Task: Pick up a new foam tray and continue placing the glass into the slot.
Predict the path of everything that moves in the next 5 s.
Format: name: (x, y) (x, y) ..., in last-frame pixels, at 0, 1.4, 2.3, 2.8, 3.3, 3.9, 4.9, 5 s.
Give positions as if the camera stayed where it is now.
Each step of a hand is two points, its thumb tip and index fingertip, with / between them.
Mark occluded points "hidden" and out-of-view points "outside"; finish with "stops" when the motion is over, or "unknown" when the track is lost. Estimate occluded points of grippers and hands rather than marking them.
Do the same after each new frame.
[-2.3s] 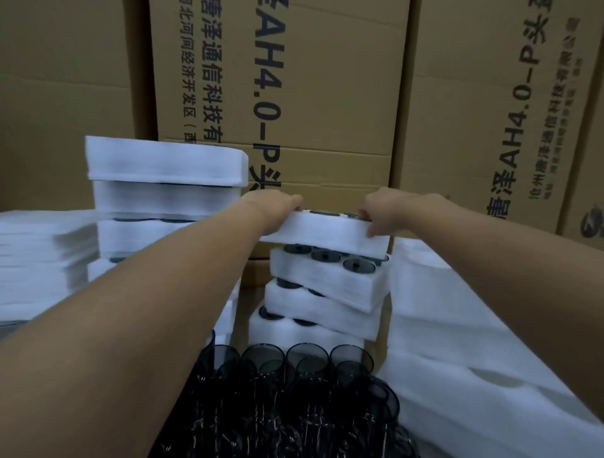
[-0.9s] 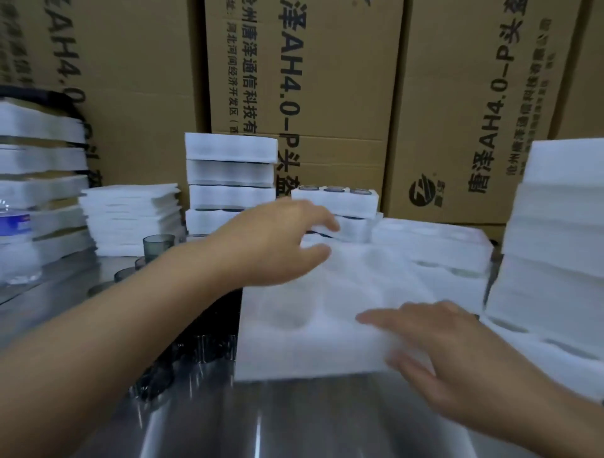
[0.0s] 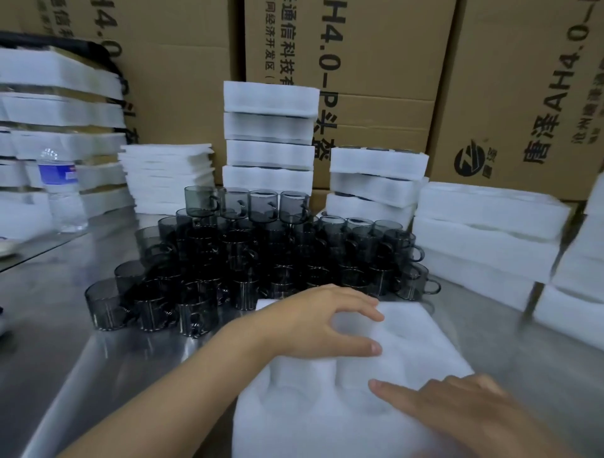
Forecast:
white six-slot foam tray: (349, 387) (358, 374) stops
smoky glass mug: (293, 207) (305, 198) (320, 248) (319, 254) (317, 260) (296, 297) (290, 318) (291, 319)
left hand: (380, 350)/(389, 318) (373, 335)/(381, 312) (323, 243)/(332, 243) (315, 231)/(317, 224) (313, 232)/(326, 238) (286, 284)/(282, 295) (281, 319)/(287, 303) (284, 325)/(288, 303)
right hand: (394, 384)/(365, 388) (317, 197)/(317, 195) (328, 272)/(322, 226) (333, 290)/(312, 224) (316, 309)/(309, 222) (311, 340)/(288, 261) (304, 347)/(282, 295) (302, 335)/(282, 299)

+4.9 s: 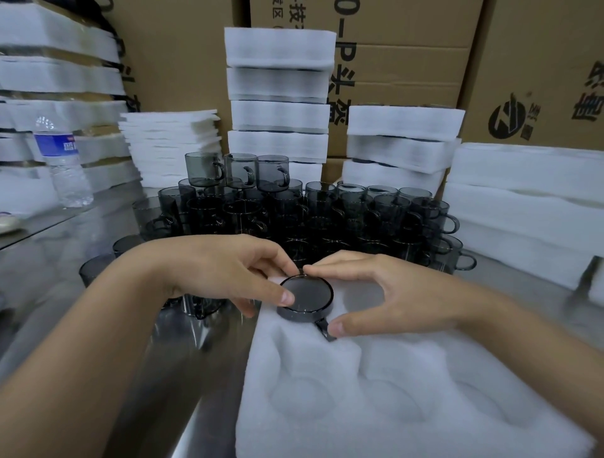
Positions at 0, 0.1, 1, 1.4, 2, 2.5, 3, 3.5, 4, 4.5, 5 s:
smoky glass mug: (306, 300) (306, 301) (308, 299) (313, 299) (315, 310) stops
smoky glass mug: (273, 173) (273, 173) (273, 173) (281, 169) (360, 190) (358, 221) (364, 213) (363, 213) (362, 223) (361, 231) (376, 231)
left hand: (295, 300)/(302, 280) (298, 307)/(303, 281) (309, 194)/(299, 166) (291, 190)/(281, 166) (365, 219)/(365, 174) (359, 268)/(370, 198) (349, 236)/(331, 187) (344, 230)/(337, 209) (353, 246)/(341, 210) (351, 256)/(341, 214) (358, 247)/(352, 217)
right hand: (322, 332)/(295, 271) (319, 318)/(296, 277) (318, 309)/(300, 281) (318, 305)/(298, 276) (380, 188)/(351, 223) (367, 203)/(349, 223) (379, 202)/(355, 216) (378, 195)/(366, 205) (376, 199)/(365, 202) (373, 201)/(362, 201) (376, 203)/(359, 216)

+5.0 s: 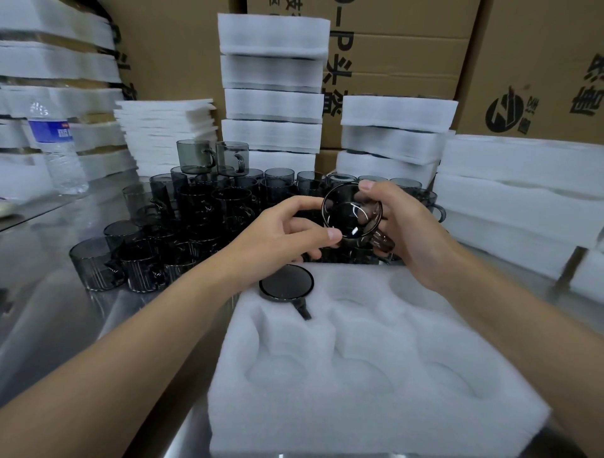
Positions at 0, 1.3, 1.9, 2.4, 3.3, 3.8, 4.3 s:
smoky glass mug: (352, 213) (360, 271) (360, 275) (357, 279) (355, 283) (356, 288) (356, 291)
left hand: (338, 231)/(337, 203) (346, 262)/(353, 251) (352, 251)/(353, 255) (347, 254)/(352, 257) (347, 279)/(352, 255) (348, 287)/(356, 264) (349, 292)/(357, 278)
right hand: (356, 187)/(343, 202) (339, 250)/(328, 265) (330, 259)/(330, 277) (327, 256)/(326, 272) (332, 247)/(324, 269) (328, 261)/(345, 281) (327, 268)/(356, 283)

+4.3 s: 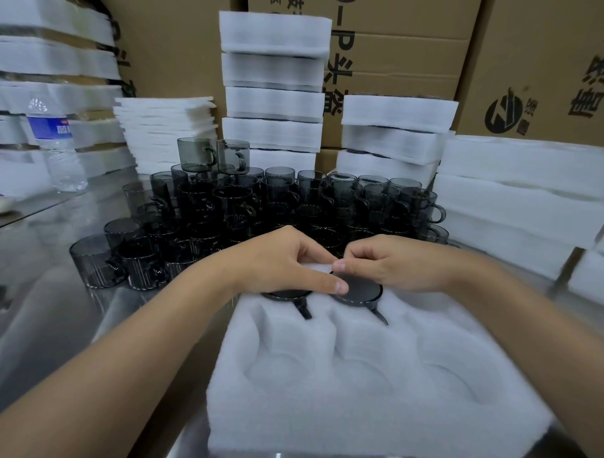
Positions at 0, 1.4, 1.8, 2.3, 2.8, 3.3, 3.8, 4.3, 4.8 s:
smoky glass mug: (233, 157) (233, 157) (233, 157) (237, 154) (333, 161) (333, 215) (332, 217) (349, 225) (367, 194)
smoky glass mug: (195, 154) (195, 154) (198, 159) (199, 164) (222, 179) (249, 198) (285, 223) (286, 214) (287, 203)
left hand: (350, 291)/(358, 277) (335, 241)/(337, 229) (243, 155)/(232, 121) (225, 163)/(217, 149) (320, 173)/(311, 156) (325, 225)/(317, 206) (327, 230)/(323, 191) (343, 210)/(354, 211) (374, 223)/(376, 229)
right hand: (327, 266)/(356, 282) (330, 265)/(360, 277) (328, 266)/(360, 280) (327, 265)/(359, 279) (343, 204)/(355, 253) (348, 207)/(350, 221) (335, 230)/(340, 242) (343, 221)/(343, 231) (377, 208)/(377, 216)

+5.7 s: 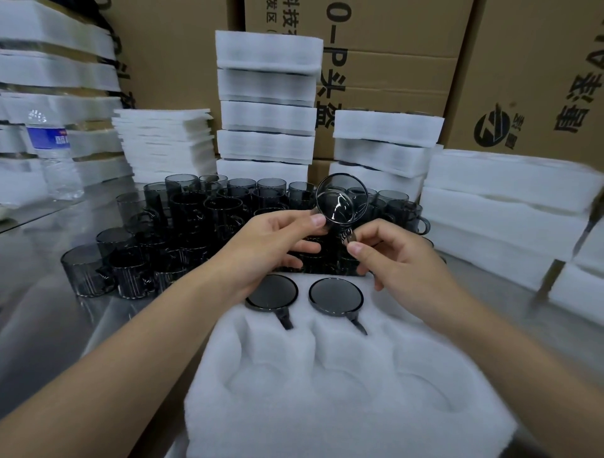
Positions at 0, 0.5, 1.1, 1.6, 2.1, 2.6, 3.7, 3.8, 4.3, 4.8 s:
smoky glass mug: (342, 200) (332, 207) (344, 221) (355, 236) (365, 243) (408, 270) (402, 291) (402, 292) (403, 293) (400, 299)
left hand: (332, 215)/(331, 219) (323, 223)/(326, 218) (338, 247)/(328, 225) (352, 252)/(342, 230) (353, 247)/(350, 246) (351, 272)/(361, 249) (363, 315)/(395, 271) (365, 314)/(396, 271) (364, 310)/(389, 276) (365, 322)/(387, 295)
right hand: (344, 243)/(346, 248) (346, 246)/(345, 245) (345, 254)/(360, 213) (333, 268)/(345, 196) (340, 264)/(348, 215) (405, 290)/(384, 251) (402, 316)/(375, 279) (396, 269)/(382, 267) (404, 265)/(432, 292) (398, 289)/(435, 287)

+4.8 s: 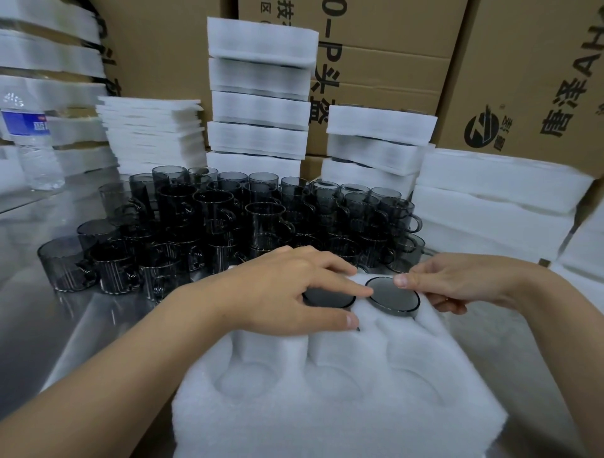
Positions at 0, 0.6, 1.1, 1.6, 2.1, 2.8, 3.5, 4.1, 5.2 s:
smoky glass mug: (264, 224) (264, 224) (266, 221) (279, 218) (299, 206) (299, 215) (318, 203) (286, 255) (219, 349)
left hand: (359, 319)/(380, 292) (353, 288)/(359, 270) (281, 233)/(275, 203) (290, 228)/(286, 206) (294, 235)/(299, 222) (305, 246)/(296, 161) (296, 219)/(297, 210) (282, 215)/(287, 212) (215, 329)/(271, 267)
right hand: (391, 286)/(427, 285) (377, 283)/(427, 279) (377, 283)/(419, 279) (372, 275)/(416, 277) (304, 193)/(296, 207) (330, 204)/(306, 201) (328, 207)/(332, 189) (305, 256)/(303, 188) (235, 391)/(218, 295)

